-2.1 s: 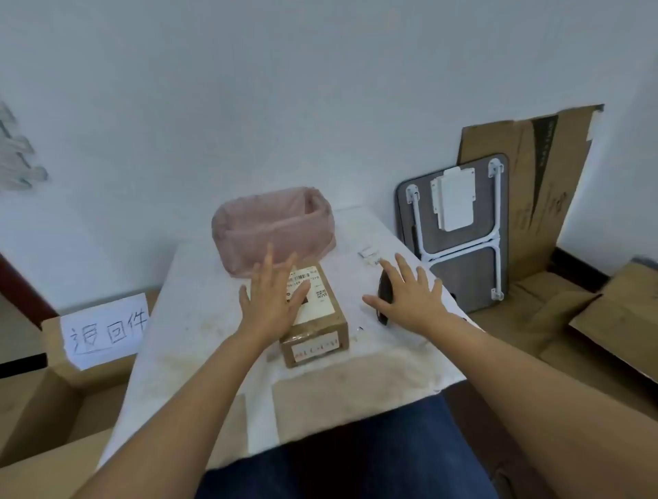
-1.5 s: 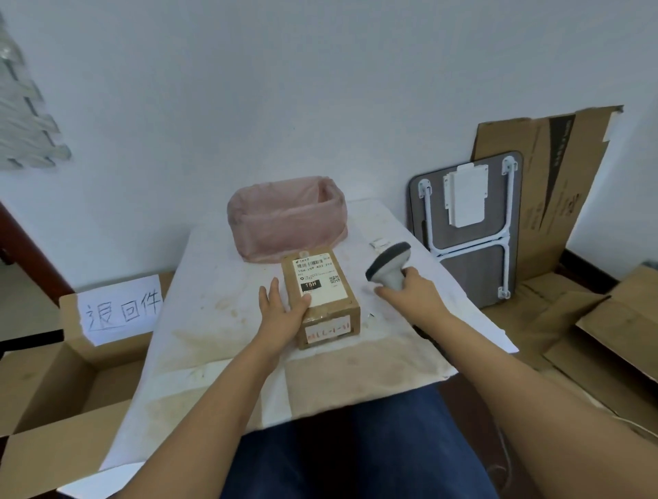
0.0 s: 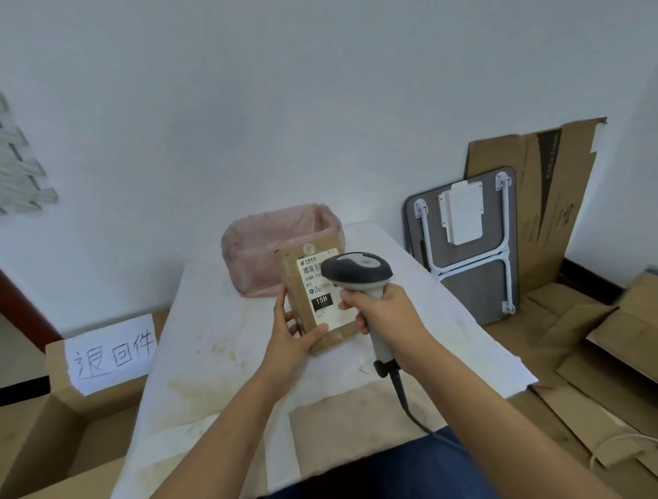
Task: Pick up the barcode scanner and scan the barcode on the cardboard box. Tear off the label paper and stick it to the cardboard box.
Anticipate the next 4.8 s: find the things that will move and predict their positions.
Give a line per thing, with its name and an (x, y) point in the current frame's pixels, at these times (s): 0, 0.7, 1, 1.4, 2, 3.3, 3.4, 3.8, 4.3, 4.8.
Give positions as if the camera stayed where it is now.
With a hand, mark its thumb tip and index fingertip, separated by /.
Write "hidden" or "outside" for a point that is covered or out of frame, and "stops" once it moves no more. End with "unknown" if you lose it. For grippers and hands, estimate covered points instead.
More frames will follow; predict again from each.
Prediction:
small cardboard parcel: (315, 291) (315, 289) (313, 288) (313, 290) (314, 290) (322, 289) (322, 288) (322, 298) (329, 320) (329, 326)
grey barcode scanner: (368, 293) (368, 314) (368, 314) (368, 315) (369, 314) (408, 322) (408, 321) (410, 318) (418, 327) (418, 327)
left hand: (328, 326)/(287, 284) (327, 326)/(288, 285) (326, 327)/(288, 284) (326, 326)/(287, 284) (326, 326)/(287, 284) (326, 325)/(289, 283) (326, 324)/(289, 282) (324, 320)/(296, 292) (326, 312)/(307, 283) (337, 318)/(308, 276)
right hand: (340, 293)/(341, 307) (346, 314)/(352, 331) (348, 313)/(353, 333) (345, 314)/(352, 330) (346, 313)/(359, 330) (404, 334)/(407, 318) (403, 333)/(406, 317) (379, 329)/(404, 303) (415, 273)/(406, 268) (394, 278)/(404, 276)

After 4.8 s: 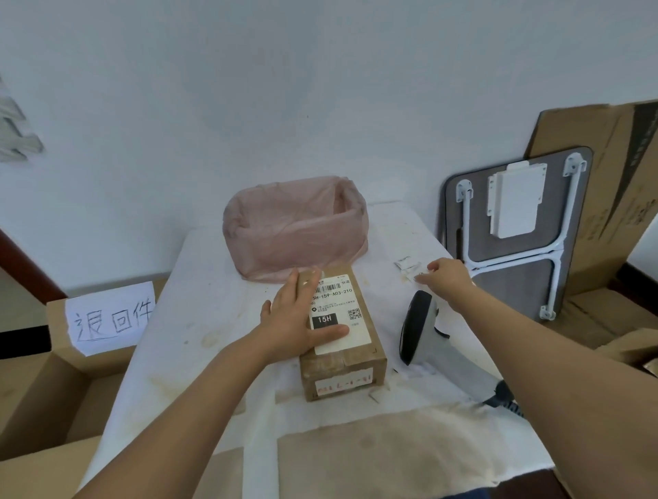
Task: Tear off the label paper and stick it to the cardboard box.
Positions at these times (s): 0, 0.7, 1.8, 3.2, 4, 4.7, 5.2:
small white handwritten label: (413, 274) (419, 250) (348, 311) (353, 337) (362, 344) (361, 347) (356, 344)
left hand: (347, 329)/(319, 269) (346, 324)/(322, 270) (336, 316)/(341, 318) (349, 345)/(359, 333) (355, 352)/(364, 338) (356, 345)/(362, 346) (350, 340)/(355, 349)
right hand: (423, 278)/(435, 275) (423, 248)/(426, 247) (366, 313)/(359, 314) (359, 338)/(357, 335) (366, 344)/(367, 350) (364, 346)/(365, 351) (361, 343)/(360, 347)

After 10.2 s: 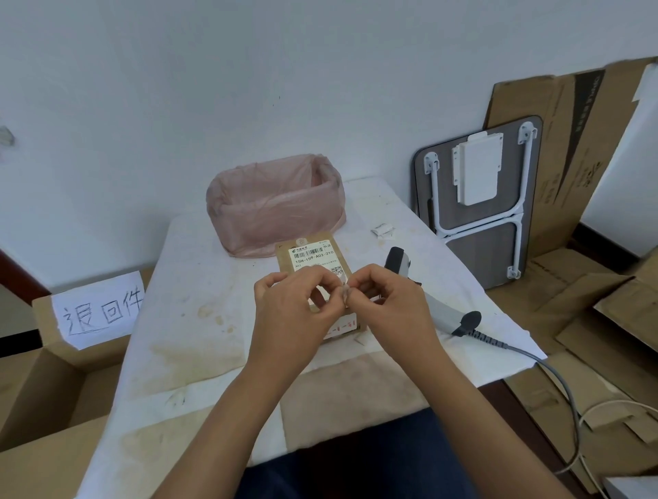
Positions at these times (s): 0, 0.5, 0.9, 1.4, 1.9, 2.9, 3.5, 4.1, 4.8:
small white handwritten label: (344, 292) (344, 287) (340, 283) (322, 269) (245, 226) (240, 207) (289, 233) (345, 251) (328, 271)
white label backing paper: hidden hidden hidden (341, 272) (300, 208) hidden hidden hidden hidden
left hand: (343, 288)/(342, 291) (342, 281)/(341, 292) (333, 278)/(337, 285) (310, 271)/(317, 276) (238, 230)/(247, 237) (232, 207)/(237, 213) (283, 227)/(279, 240) (341, 255)/(334, 262) (308, 311)/(288, 266)
right hand: (347, 291)/(346, 295) (347, 277)/(342, 287) (347, 276)/(343, 283) (351, 272)/(348, 279) (305, 212)/(305, 214) (271, 168)/(265, 173) (288, 222)/(299, 215) (344, 249)/(349, 249) (341, 269)/(333, 266)

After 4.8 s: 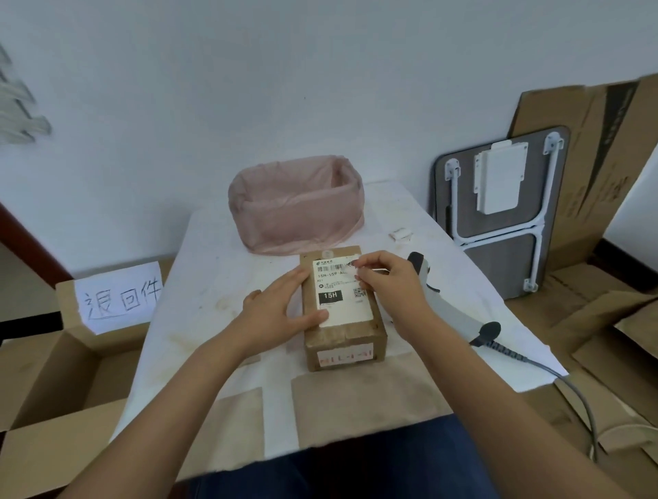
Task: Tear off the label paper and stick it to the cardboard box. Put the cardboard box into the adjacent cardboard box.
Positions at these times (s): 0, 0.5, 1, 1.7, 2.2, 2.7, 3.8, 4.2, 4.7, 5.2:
small cardboard parcel: (341, 307) (341, 307) (341, 307) (341, 307) (341, 307) (341, 307) (341, 307) (341, 307) (341, 307) (345, 294)
small white handwritten label: (349, 272) (347, 291) (344, 288) (344, 292) (346, 292) (345, 293) (341, 293) (344, 293) (346, 291) (349, 284)
left hand: (326, 310)/(308, 264) (344, 294)/(336, 282) (337, 287)/(330, 280) (334, 283)/(325, 277) (333, 286)/(328, 280) (333, 291)/(329, 283) (323, 289)/(331, 284) (325, 290)/(331, 285) (312, 276)/(294, 262) (343, 290)/(310, 250)
right hand: (362, 271)/(354, 266) (362, 286)/(351, 278) (357, 284)/(351, 276) (352, 287)/(348, 281) (355, 292)/(351, 288) (355, 288)/(337, 282) (365, 303)/(327, 283) (367, 300)/(347, 289) (366, 281)/(373, 277) (358, 273)/(375, 269)

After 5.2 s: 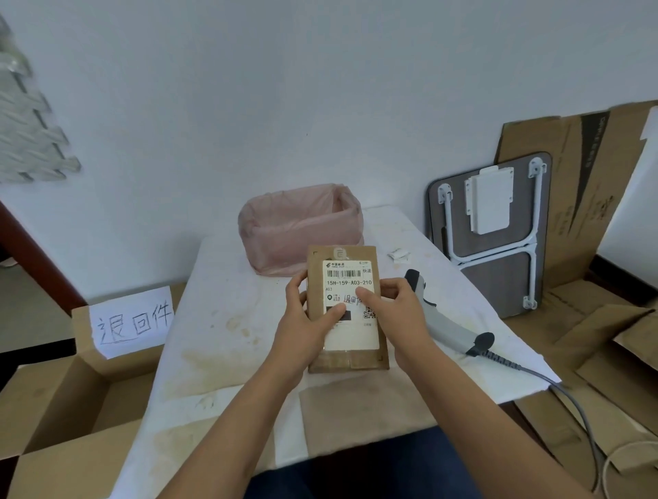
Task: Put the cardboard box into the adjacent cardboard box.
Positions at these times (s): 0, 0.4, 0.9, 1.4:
small cardboard parcel: (347, 308) (336, 304) (184, 308) (105, 382)
small white handwritten label: (351, 299) (345, 295) (183, 288) (107, 364)
left hand: (345, 304)/(314, 269) (334, 303)/(300, 258) (179, 315)/(160, 309) (102, 378)/(89, 385)
right hand: (358, 289)/(374, 285) (374, 281)/(363, 280) (229, 273)/(224, 278) (139, 314)/(129, 312)

